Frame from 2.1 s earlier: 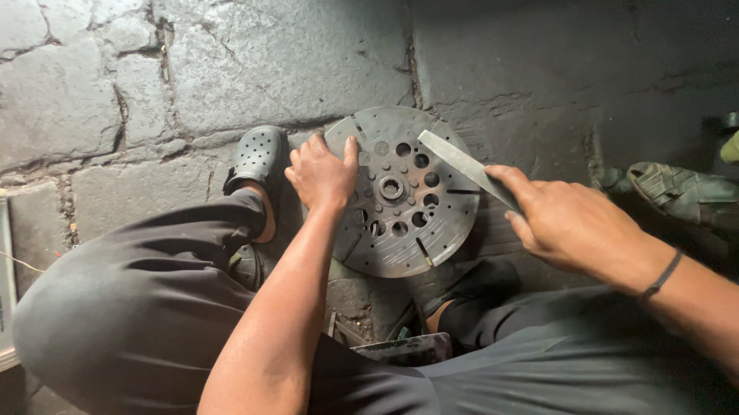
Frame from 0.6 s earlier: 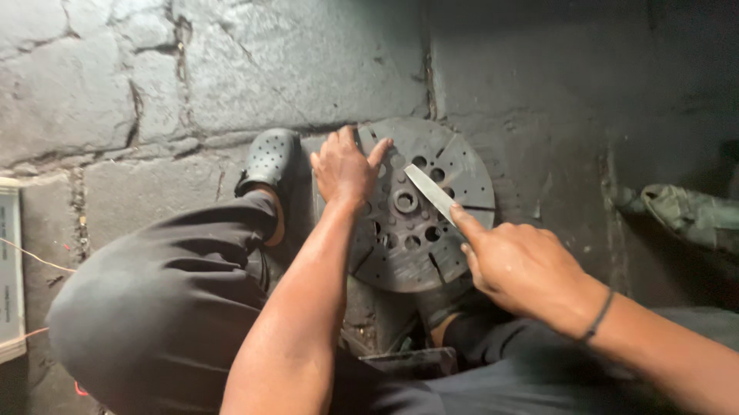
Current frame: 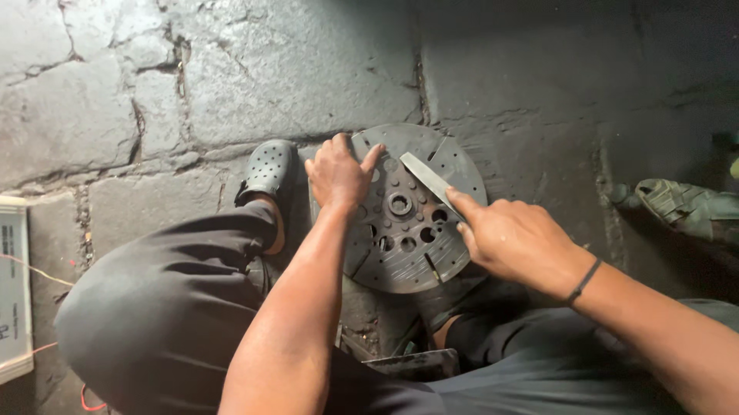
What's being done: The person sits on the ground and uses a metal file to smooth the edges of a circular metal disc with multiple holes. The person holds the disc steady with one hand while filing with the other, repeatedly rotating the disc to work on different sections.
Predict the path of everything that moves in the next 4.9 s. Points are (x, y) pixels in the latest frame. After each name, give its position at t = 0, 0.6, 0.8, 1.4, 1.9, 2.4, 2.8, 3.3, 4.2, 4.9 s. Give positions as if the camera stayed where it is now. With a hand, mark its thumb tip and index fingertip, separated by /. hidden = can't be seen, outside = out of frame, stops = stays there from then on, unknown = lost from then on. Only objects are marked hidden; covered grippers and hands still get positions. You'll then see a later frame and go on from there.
flat metal file: (457, 201) (461, 225) (448, 215) (449, 196) (451, 209) (503, 163) (475, 181) (467, 179) (453, 179) (410, 170)
left hand: (381, 144)/(346, 142) (380, 147)/(344, 146) (379, 150)/(342, 149) (372, 148)/(343, 145) (368, 147)/(343, 142) (367, 149)/(338, 132) (421, 191)/(368, 125) (385, 150)/(357, 131) (348, 141)/(333, 162) (350, 141)/(339, 167)
right hand: (466, 230)/(451, 187) (472, 253)/(458, 209) (452, 243)/(441, 196) (451, 218)/(448, 174) (448, 222)/(444, 175) (485, 170)/(507, 134) (462, 190)/(484, 157) (455, 195)/(473, 158) (458, 209)/(456, 159) (406, 185)/(413, 142)

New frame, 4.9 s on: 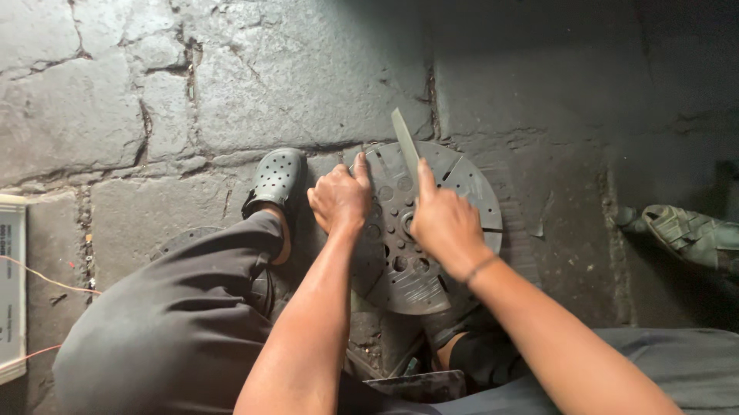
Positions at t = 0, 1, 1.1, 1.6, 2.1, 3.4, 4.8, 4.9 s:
flat metal file: (424, 190) (421, 204) (418, 188) (433, 189) (446, 179) (420, 208) (428, 203) (425, 203)
right hand: (419, 205)/(427, 161) (410, 218)/(425, 174) (409, 199)/(421, 160) (422, 203)/(442, 164) (435, 194)/(457, 159) (410, 219)/(431, 176) (416, 225)/(439, 180) (413, 219)/(437, 174)

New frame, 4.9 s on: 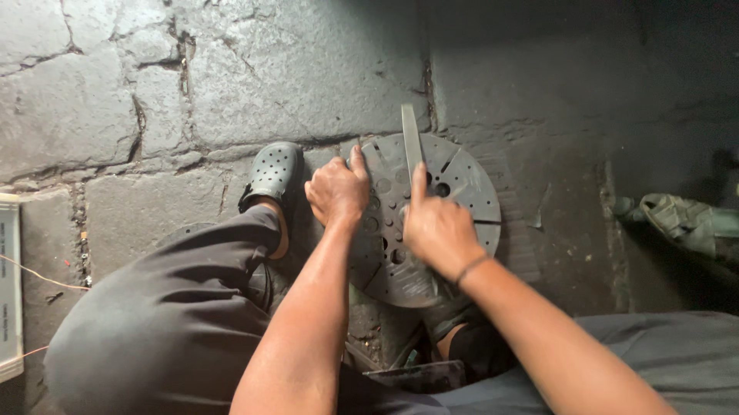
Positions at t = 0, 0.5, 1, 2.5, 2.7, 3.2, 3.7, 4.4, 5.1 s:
round metal disc with holes: (415, 219) (415, 218) (413, 217) (412, 217) (412, 218) (410, 219) (409, 218) (404, 218) (400, 225)
flat metal file: (419, 193) (411, 186) (408, 175) (423, 155) (420, 197) (432, 201) (448, 182) (483, 204) (474, 211)
left hand: (356, 147)/(344, 171) (355, 147)/(344, 171) (354, 148)/(345, 172) (347, 146)/(346, 167) (346, 147)/(344, 166) (346, 148)/(343, 168) (345, 149)/(341, 170) (407, 171)/(389, 134) (442, 185)/(420, 137)
right hand: (408, 208)/(431, 164) (400, 205)/(418, 160) (395, 195)/(415, 151) (411, 161)/(432, 124) (406, 209)/(430, 167) (421, 211)/(445, 169) (437, 194)/(456, 153) (468, 229)/(489, 183) (461, 233)/(484, 188)

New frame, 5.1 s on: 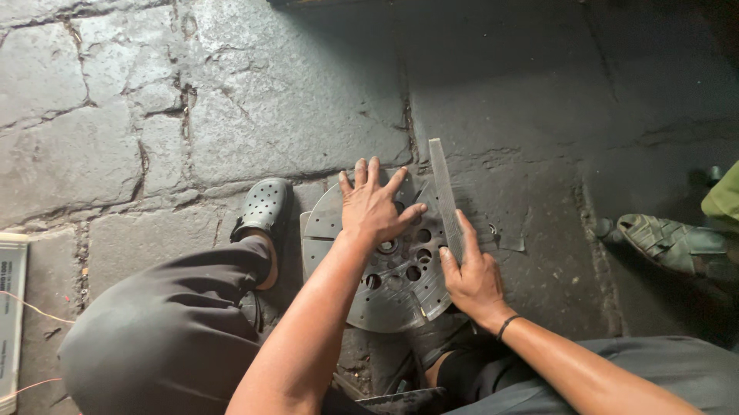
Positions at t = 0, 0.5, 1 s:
flat metal file: (454, 231) (451, 233) (478, 226)
left hand: (424, 208)/(402, 166) (389, 197)/(361, 173) (312, 176)/(304, 188)
right hand: (443, 252)/(462, 209) (442, 251)/(459, 209) (478, 231)/(487, 205)

